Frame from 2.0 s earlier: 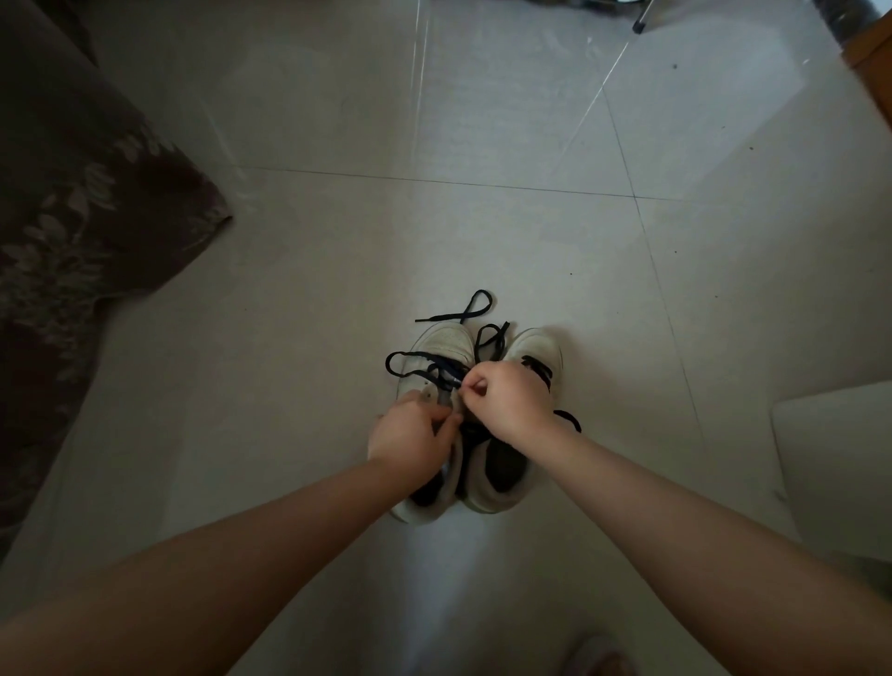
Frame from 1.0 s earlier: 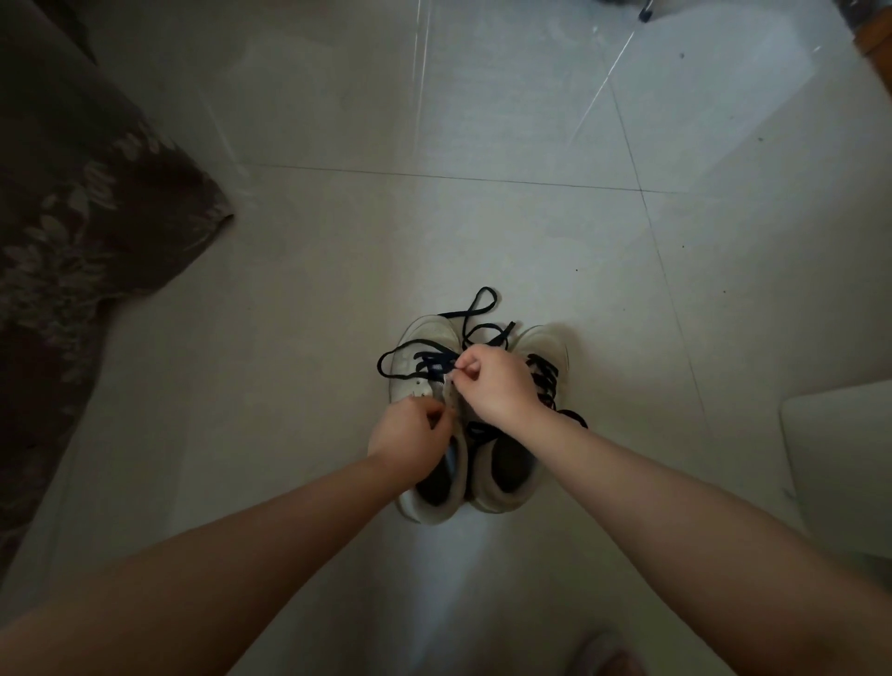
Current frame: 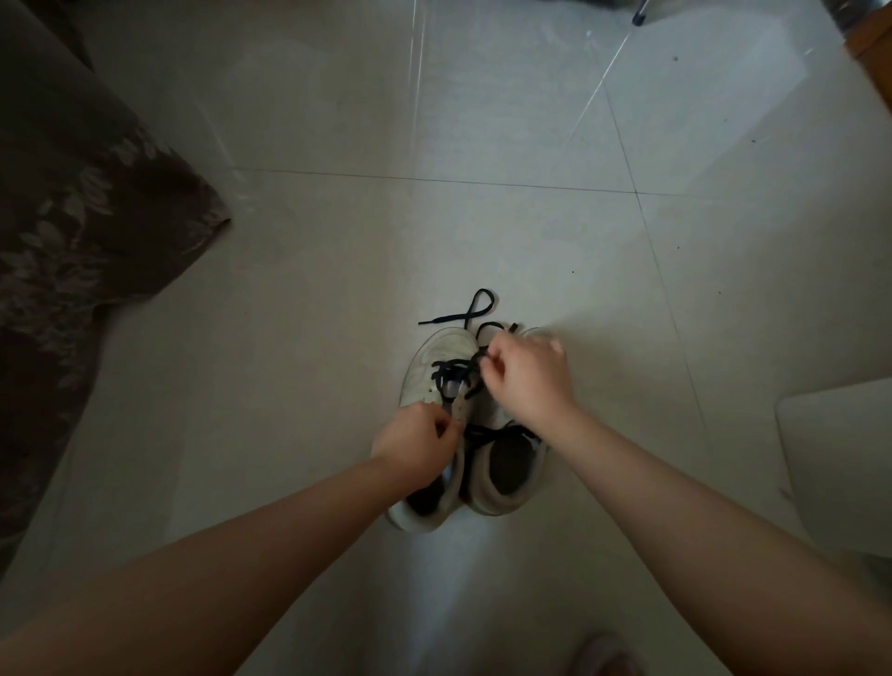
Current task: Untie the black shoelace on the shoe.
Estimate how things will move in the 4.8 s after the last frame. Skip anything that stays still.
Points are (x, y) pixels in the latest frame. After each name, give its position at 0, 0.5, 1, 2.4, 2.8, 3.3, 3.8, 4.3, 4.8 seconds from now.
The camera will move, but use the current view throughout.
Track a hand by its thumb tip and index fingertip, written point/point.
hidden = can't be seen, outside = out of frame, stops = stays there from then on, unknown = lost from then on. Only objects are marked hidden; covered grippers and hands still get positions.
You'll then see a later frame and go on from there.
black shoelace: (464, 357) (462, 353) (469, 351) (457, 353) (464, 348) (456, 351) (452, 355) (475, 338) (457, 351)
left hand: (454, 419)/(442, 447) (447, 411)/(440, 439) (445, 412)/(437, 442) (445, 407)/(438, 433) (448, 410)/(440, 438) (447, 410)/(441, 438) (434, 405)/(399, 397) (424, 402)/(396, 399) (411, 390)/(406, 394)
right hand: (486, 349)/(494, 354) (452, 373)/(480, 399) (522, 304)/(522, 312) (453, 371)/(461, 382) (513, 320)/(535, 322) (484, 371)/(470, 370) (444, 359)/(436, 352) (424, 361)/(410, 354) (462, 354)/(456, 356)

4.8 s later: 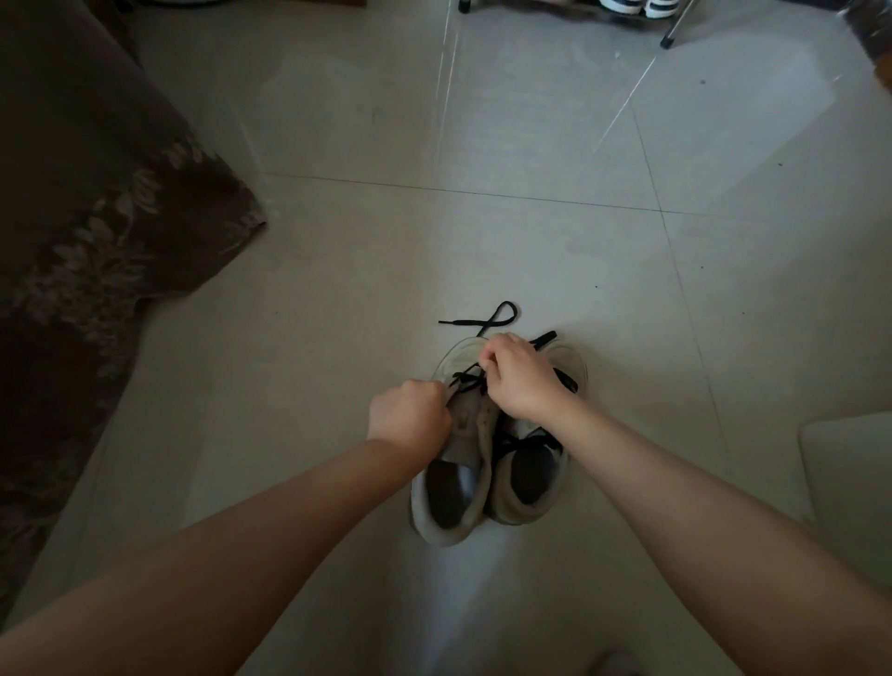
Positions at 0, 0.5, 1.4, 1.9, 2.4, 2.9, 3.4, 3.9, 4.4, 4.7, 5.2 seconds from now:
white sneaker: (457, 438) (453, 442) (457, 448) (452, 451) stops
black shoelace: (482, 360) (475, 360) (493, 370) (487, 339) (489, 335) (489, 371) (474, 358) (484, 356) (467, 369) (485, 351) (489, 355)
left hand: (437, 395)/(431, 399) (437, 398)/(430, 403) (437, 404)/(431, 407) (442, 404)/(435, 408) (444, 408)/(432, 411) (440, 407)/(429, 413) (440, 409)/(429, 414) (438, 406)/(428, 417) (439, 408)/(427, 420) (439, 411)/(432, 406) (474, 430)/(460, 442)
right hand: (487, 363)/(481, 364) (468, 351)/(456, 349) (532, 345)/(518, 334) (478, 399)/(467, 401) (472, 388)/(442, 378) (536, 318)/(526, 318) (461, 402)/(453, 406) (523, 322)/(510, 301) (474, 347)/(456, 347) (496, 327)/(493, 314) (476, 400)/(491, 413)

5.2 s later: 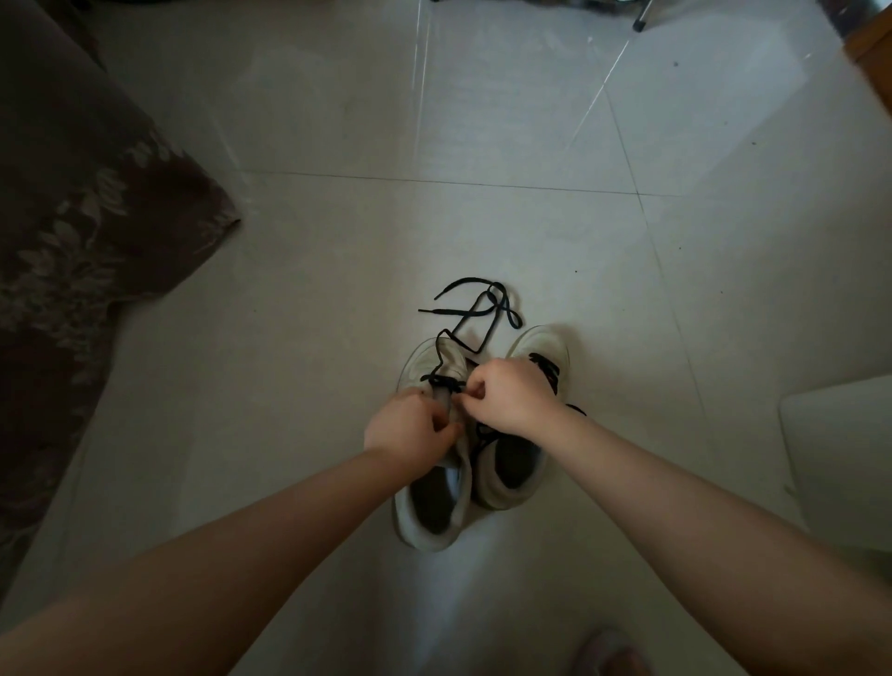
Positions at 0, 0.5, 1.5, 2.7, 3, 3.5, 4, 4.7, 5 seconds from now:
right hand: (458, 389)/(474, 400) (458, 389)/(456, 384) (459, 384)/(464, 390) (480, 340)/(492, 351) (448, 374)/(466, 393) (471, 368)/(501, 397) (507, 333)/(512, 353) (501, 322)/(507, 334) (512, 352)/(503, 313)

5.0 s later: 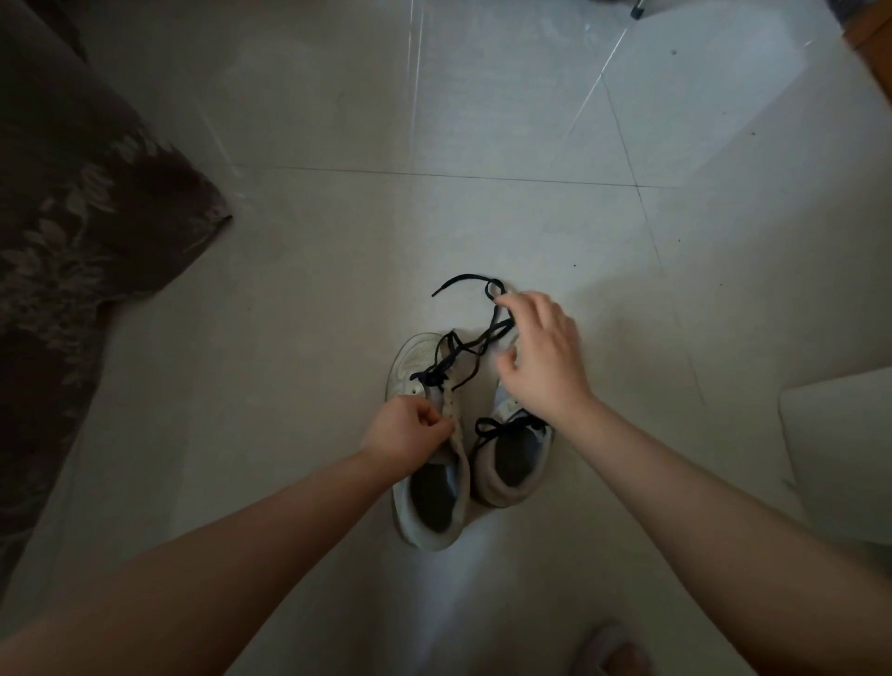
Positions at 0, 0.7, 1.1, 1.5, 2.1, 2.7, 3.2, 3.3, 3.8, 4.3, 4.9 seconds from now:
black shoelace: (474, 343) (478, 342) (475, 341) (480, 341) (488, 325) (486, 329) (482, 341) (476, 348) (482, 335) stops
left hand: (447, 418)/(437, 433) (445, 419)/(435, 431) (444, 420)/(434, 430) (445, 418)/(434, 430) (419, 400)/(400, 397) (409, 399)/(401, 401) (412, 396)/(407, 367) (413, 384)/(410, 355) (406, 363)/(408, 363) (432, 404)/(400, 370) (419, 399)/(426, 399)
right hand: (510, 349)/(501, 309) (520, 338)/(514, 332) (449, 382)/(458, 387) (519, 330)/(523, 345) (425, 370)/(427, 363) (426, 382)/(404, 355) (454, 384)/(452, 383) (442, 400)/(448, 401) (419, 369)/(418, 355) (417, 375)/(431, 376) (447, 362)/(462, 373)

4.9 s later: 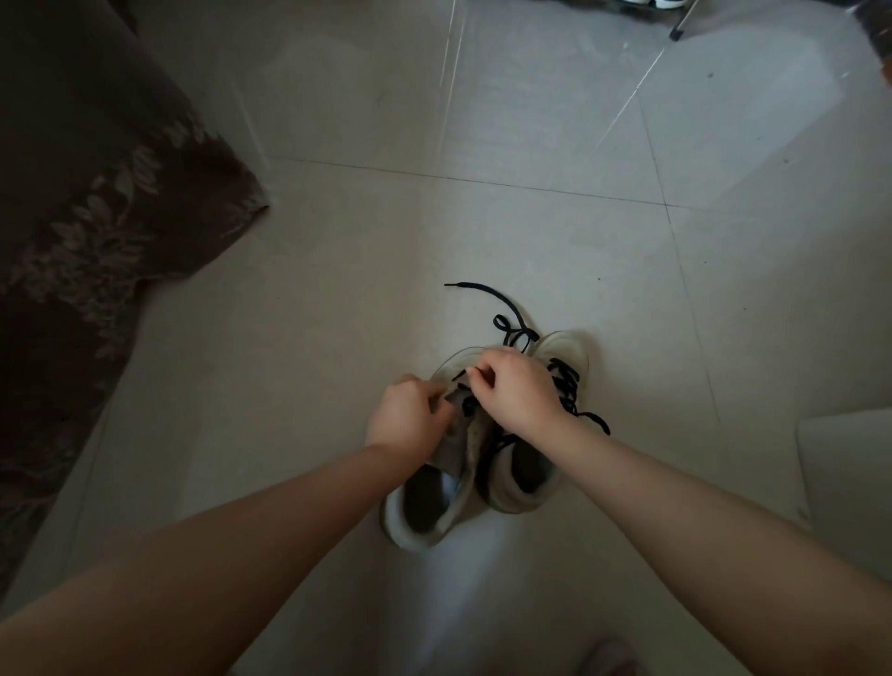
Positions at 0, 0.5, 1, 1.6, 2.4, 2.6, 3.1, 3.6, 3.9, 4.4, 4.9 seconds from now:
black shoelace: (507, 342) (485, 360) (501, 340) (499, 342) (500, 354) (499, 344) (507, 350) (495, 357) (494, 360) (498, 347) (502, 343)
left hand: (441, 398)/(446, 399) (428, 397)/(425, 414) (441, 393)/(439, 403) (447, 393)/(444, 401) (449, 393)/(443, 397) (448, 392)/(443, 397) (449, 391)/(443, 398) (445, 391)/(438, 395) (454, 392)/(446, 396) (443, 392)/(436, 401) (445, 392)/(438, 403)
right hand: (470, 364)/(484, 376) (463, 340)/(455, 350) (450, 360)/(457, 368) (463, 356)/(472, 366) (480, 342)/(489, 348) (462, 368)/(476, 364) (551, 299)/(544, 307) (470, 335)/(469, 347) (469, 325)/(463, 336) (463, 377)/(475, 367) (480, 280)/(471, 291)

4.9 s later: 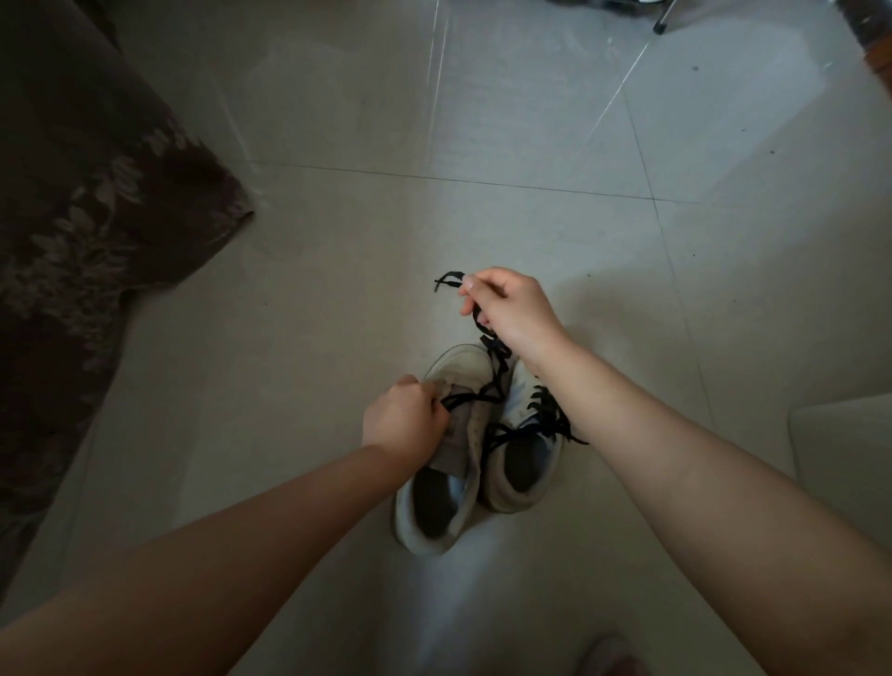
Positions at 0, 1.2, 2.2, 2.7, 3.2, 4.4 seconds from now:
black shoelace: (491, 343) (480, 335) (498, 342) (490, 331) (500, 345) (507, 333)
left hand: (435, 393)/(430, 405) (472, 419)/(437, 380) (473, 426)/(442, 379) stops
right hand: (467, 281)/(458, 292) (487, 331)/(480, 347) (566, 280)/(564, 293) (508, 302)/(502, 322) (477, 390)/(494, 386) (512, 291)/(515, 309)

